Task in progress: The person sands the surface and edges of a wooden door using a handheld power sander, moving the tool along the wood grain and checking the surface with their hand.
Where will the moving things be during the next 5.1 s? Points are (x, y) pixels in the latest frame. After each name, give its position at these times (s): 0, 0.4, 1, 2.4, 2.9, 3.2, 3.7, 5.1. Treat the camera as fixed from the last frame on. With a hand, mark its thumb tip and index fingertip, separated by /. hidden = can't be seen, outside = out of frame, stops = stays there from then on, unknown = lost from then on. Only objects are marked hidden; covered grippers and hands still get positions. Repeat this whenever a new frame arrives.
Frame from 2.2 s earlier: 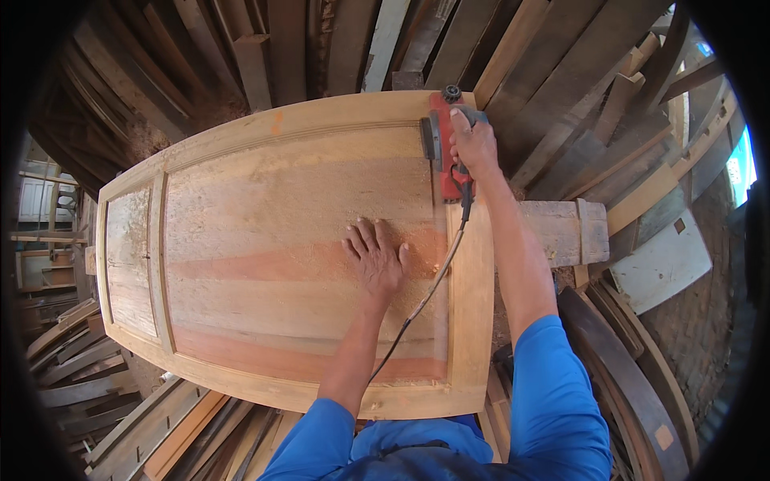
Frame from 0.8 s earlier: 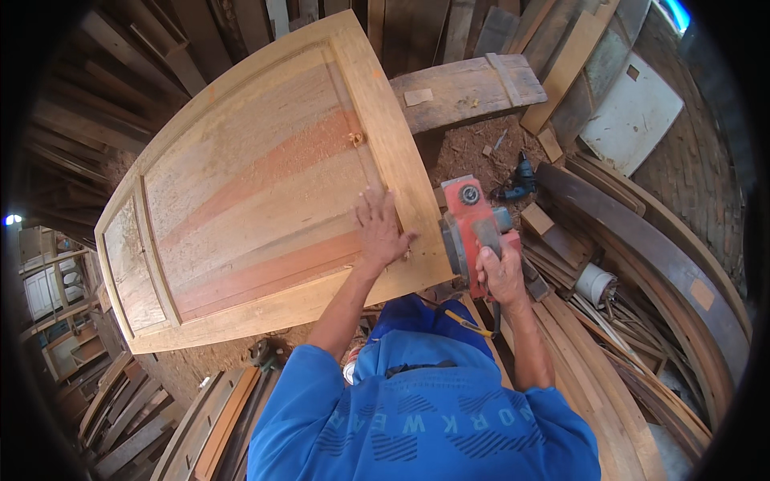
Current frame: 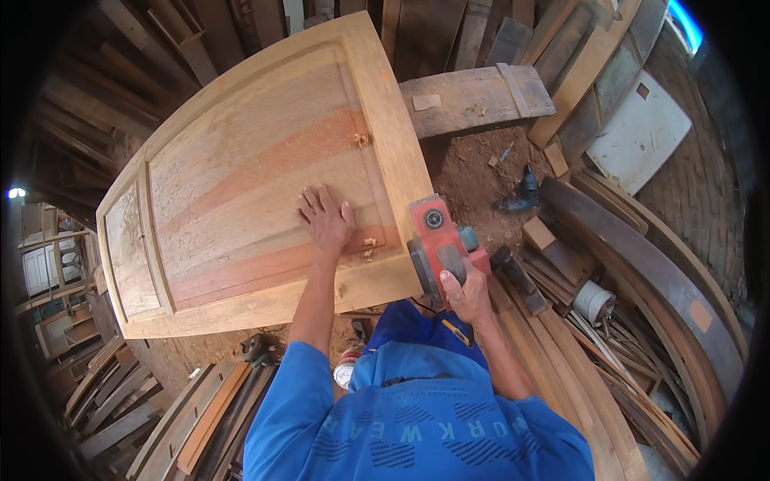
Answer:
red electric hand planer: (442, 250) (427, 205) (409, 153) (369, 46) (364, 35) (409, 114) (477, 237) (398, 181)
black taped power cord: (457, 332) (456, 294) (445, 270) (402, 159) (396, 147) (441, 228) (479, 332) (434, 283)
left hand: (344, 204)/(318, 186) (346, 206)/(319, 188) (348, 208)/(323, 191) (365, 171)/(332, 156) (369, 169)/(335, 155) (366, 167)/(333, 153) (427, 255)/(392, 210) (346, 214)/(322, 196)
right hand: (443, 272)/(448, 265) (429, 213)/(433, 212) (409, 147)/(416, 158) (365, 25)/(374, 43) (364, 10)/(369, 25) (422, 93)/(418, 108) (490, 236)/(483, 247) (392, 180)/(402, 185)

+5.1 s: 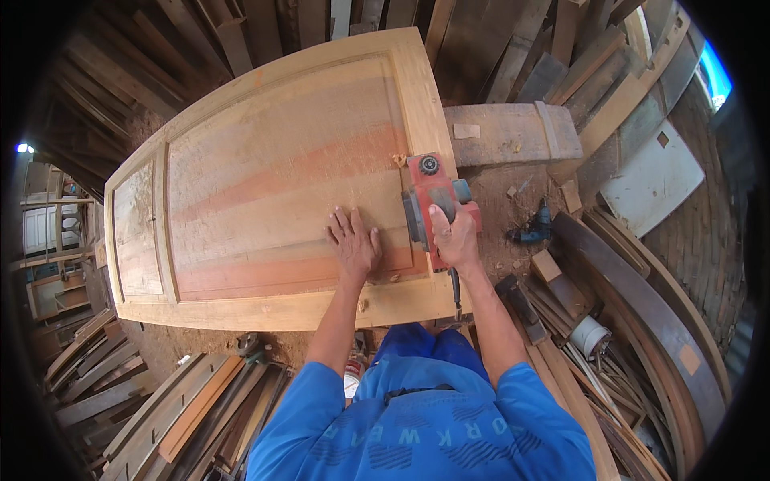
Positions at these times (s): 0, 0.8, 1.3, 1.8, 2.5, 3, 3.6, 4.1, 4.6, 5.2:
red electric hand planer: (436, 208) (410, 96) (401, 56) (456, 113) (524, 257) (521, 251) (513, 283) (478, 299) (464, 254) (445, 175)
black taped power cord: (457, 310) (442, 225) (428, 172) (486, 224) (491, 320) (521, 328) (510, 366) (488, 373) (466, 323) (470, 289)
left hand: (374, 230)/(352, 209) (387, 200)/(356, 182) (389, 207)/(359, 188) (392, 195)/(362, 174) (410, 74)/(395, 55) (452, 282)/(455, 231) (422, 218)/(403, 184) (371, 209)/(342, 190) unknown
right hand: (432, 207)/(438, 212) (408, 78)/(414, 96) (398, 32)/(403, 45) (478, 96)/(468, 106) (545, 259)/(531, 265) (544, 256)/(529, 259) (523, 291)/(511, 298) (489, 321)/(481, 322) (464, 274)/(464, 274) (447, 169)/(449, 177)

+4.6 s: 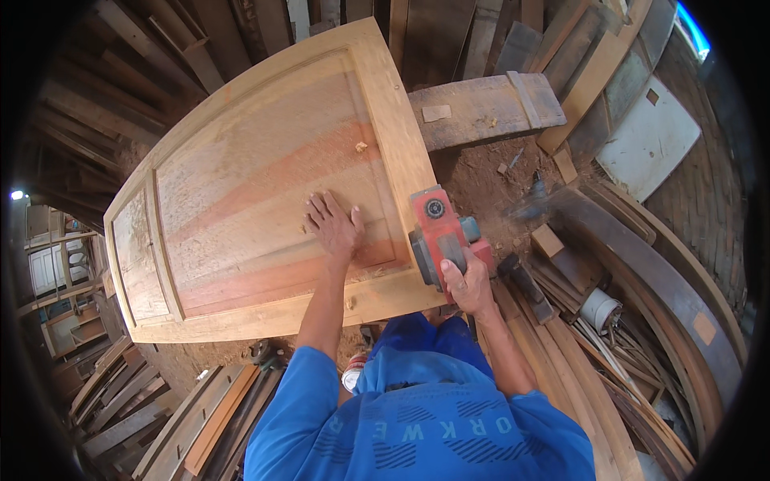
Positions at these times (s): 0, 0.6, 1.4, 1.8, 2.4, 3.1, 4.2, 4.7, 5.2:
red electric hand planer: (443, 240) (414, 162) (380, 62) (369, 37) (420, 151) (476, 271) (395, 159) (367, 84) (351, 43)
black taped power cord: (452, 313) (453, 277) (419, 182) (406, 151) (457, 267) (483, 360) (436, 273) (415, 202) (395, 155)
right hand: (443, 262)/(448, 261) (413, 155)/(421, 163) (373, 42)/(386, 62) (361, 14)/(369, 24) (433, 137)/(433, 153) (489, 281)/(482, 283) (393, 154)/(401, 165) (364, 67)/(373, 85) (346, 19)/(352, 32)

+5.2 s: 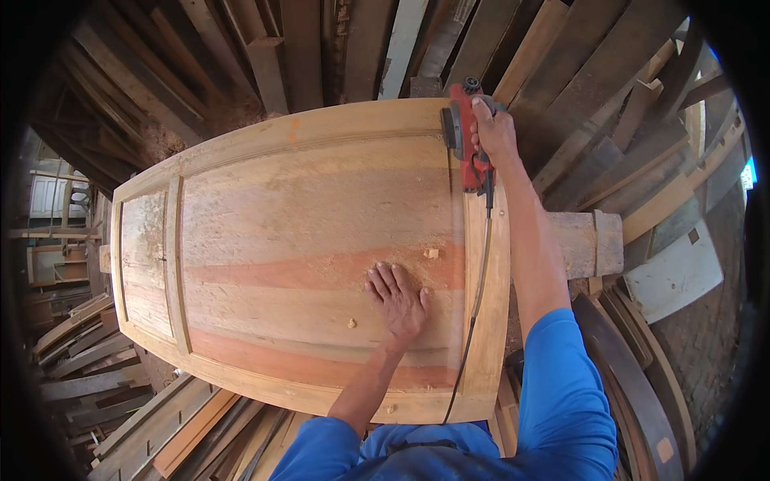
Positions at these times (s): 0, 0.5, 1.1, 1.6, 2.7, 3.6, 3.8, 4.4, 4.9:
red electric hand planer: (469, 135) (523, 255) (577, 364) (573, 360) (507, 404) (431, 420) (409, 418) (342, 412) (300, 400)
black taped power cord: (479, 289) (509, 369) (536, 438) (560, 426) (527, 407) (522, 394) (501, 402) (445, 405) (402, 405)
left hand: (423, 289)/(391, 267) (426, 285)/(395, 262) (490, 390)/(488, 363) (496, 407)/(485, 385) (470, 399)/(480, 388) (523, 382)/(518, 380) (505, 398)/(501, 398) (468, 409)/(467, 410) (436, 421)/(436, 418)
right hand: (475, 103)/(473, 119) (557, 235)/(542, 247) (591, 355)/(581, 359) (585, 354)/(574, 357) (527, 417)/(521, 399) (437, 432)/(432, 408) (408, 431)/(408, 404) (330, 424)/(336, 397) (286, 403)/(299, 390)

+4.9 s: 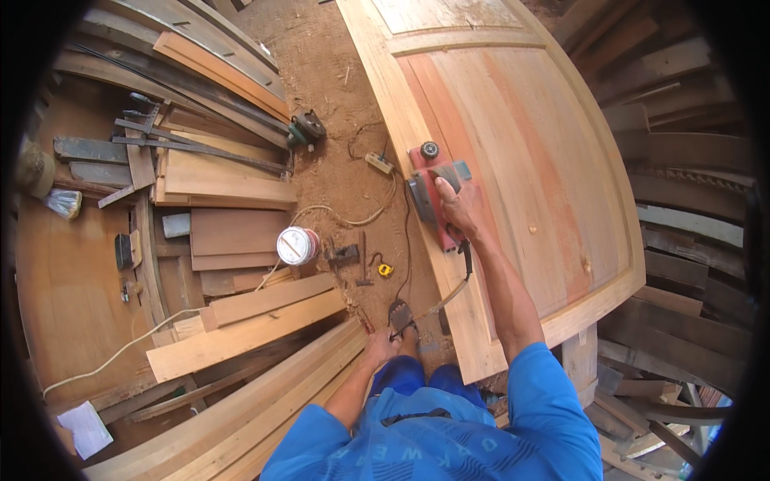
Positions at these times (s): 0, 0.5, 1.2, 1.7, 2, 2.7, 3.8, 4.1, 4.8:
red electric hand planer: (438, 195) (419, 140) (403, 99) (390, 72) (384, 63) (370, 26) outside outside outside
black taped power cord: (445, 299) (427, 253) (398, 205) (380, 169) (381, 161) (374, 106) (358, 28) (344, 11) outside
left hand: (397, 339)/(393, 338) (367, 319)/(362, 316) (332, 269)/(330, 273) (296, 192)/(294, 192) (300, 172)/(296, 173) (313, 154)/(310, 154) (336, 50)/(337, 57) (339, 25)/(346, 31) (353, 27)/(352, 37)
right hand: (437, 180)/(444, 191) (421, 123)/(430, 144) (403, 80)/(408, 90) (387, 58)/(394, 68) (379, 46)/(386, 56) (368, 12)/(377, 22) outside outside outside

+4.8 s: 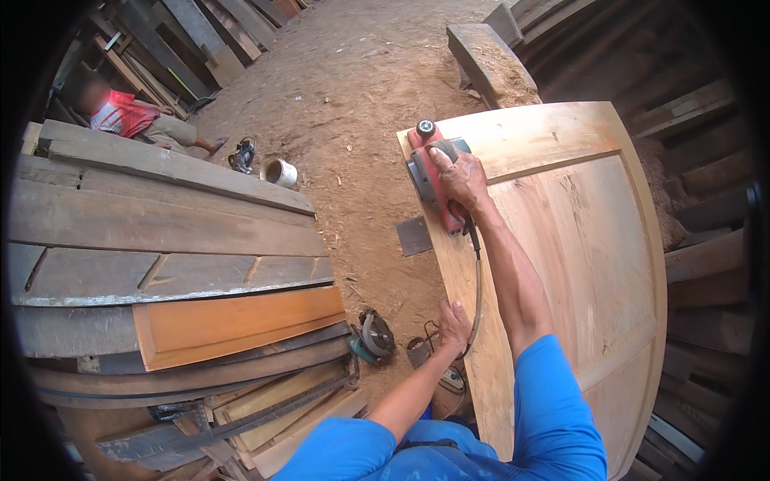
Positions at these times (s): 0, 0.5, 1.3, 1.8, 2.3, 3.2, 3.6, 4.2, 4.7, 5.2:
red electric hand planer: (437, 172) (424, 129) (547, 415) outside outside outside outside outside outside outside
black taped power cord: (476, 307) (471, 268) (496, 476) outside outside outside outside outside outside outside
left hand: (458, 300)/(451, 302) (462, 303)/(452, 304) (456, 303)/(438, 279) (484, 406)/(501, 392) (473, 392)/(493, 375) outside outside outside outside outside
right hand: (429, 150)/(440, 156) (420, 100)/(424, 120) (569, 427)/(555, 416) outside outside outside outside outside outside outside

